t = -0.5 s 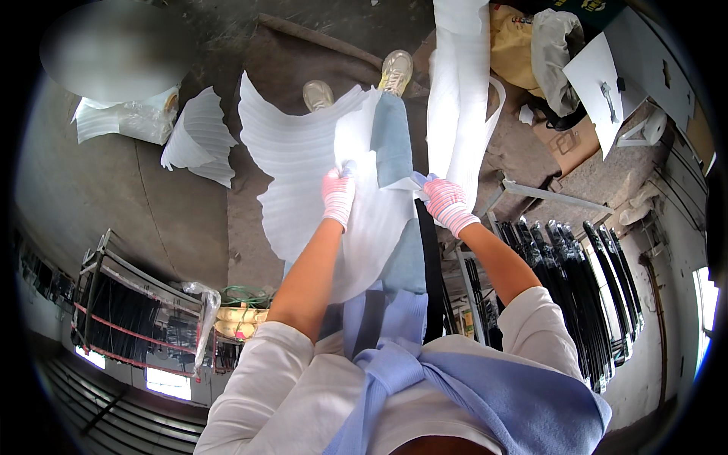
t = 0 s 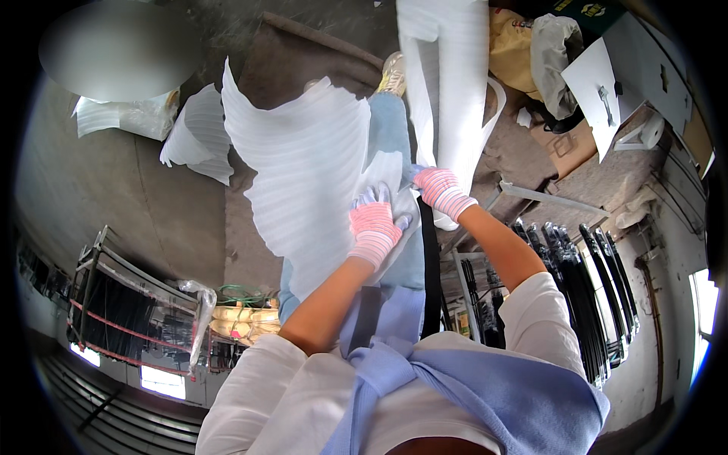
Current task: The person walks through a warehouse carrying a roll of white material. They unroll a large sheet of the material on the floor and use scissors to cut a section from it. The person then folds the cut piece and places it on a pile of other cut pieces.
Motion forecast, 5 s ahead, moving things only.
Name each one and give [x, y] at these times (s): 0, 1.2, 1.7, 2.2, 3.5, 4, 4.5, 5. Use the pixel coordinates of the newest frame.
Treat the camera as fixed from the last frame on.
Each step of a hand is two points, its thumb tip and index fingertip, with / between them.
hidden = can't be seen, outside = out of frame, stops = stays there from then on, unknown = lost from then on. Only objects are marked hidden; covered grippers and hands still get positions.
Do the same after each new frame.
large torn white foam sheet: [309, 176] [373, 186] hidden hidden [230, 214] [253, 173] [239, 119] [210, 159]
small white foam offcut: [198, 136] [198, 136] [198, 136] [198, 136] [198, 136] [198, 136] [198, 136] [186, 164]
small roll of stretch film: hidden hidden hidden hidden [109, 234] [75, 173] [63, 120] [117, 40]
left hand: [403, 217]/[383, 186] [352, 307]/[345, 267] unknown
right hand: [425, 186]/[422, 183] [378, 242]/[346, 201] [580, 8]/outside unknown

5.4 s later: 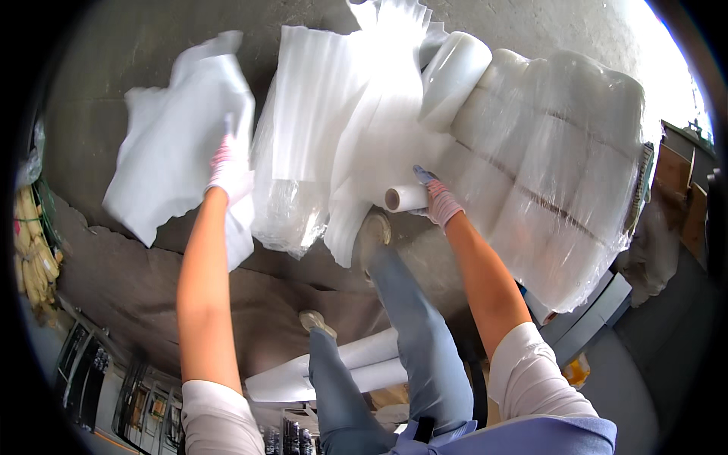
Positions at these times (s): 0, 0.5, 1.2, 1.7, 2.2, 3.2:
large torn white foam sheet: [182, 148] [315, 178] hidden hidden hidden hidden
small white foam offcut: [182, 142] [314, 179] hidden hidden hidden hidden
long ribbed white foam sheet: [358, 114] [339, 44] hidden hidden hidden hidden
small roll of stretch film: [407, 198] [386, 293] hidden hidden hidden hidden
left hand: [238, 152]/[230, 143] [316, 264]/[318, 236] unknown
right hand: [413, 164]/[414, 171] [343, 229]/[333, 196] unknown

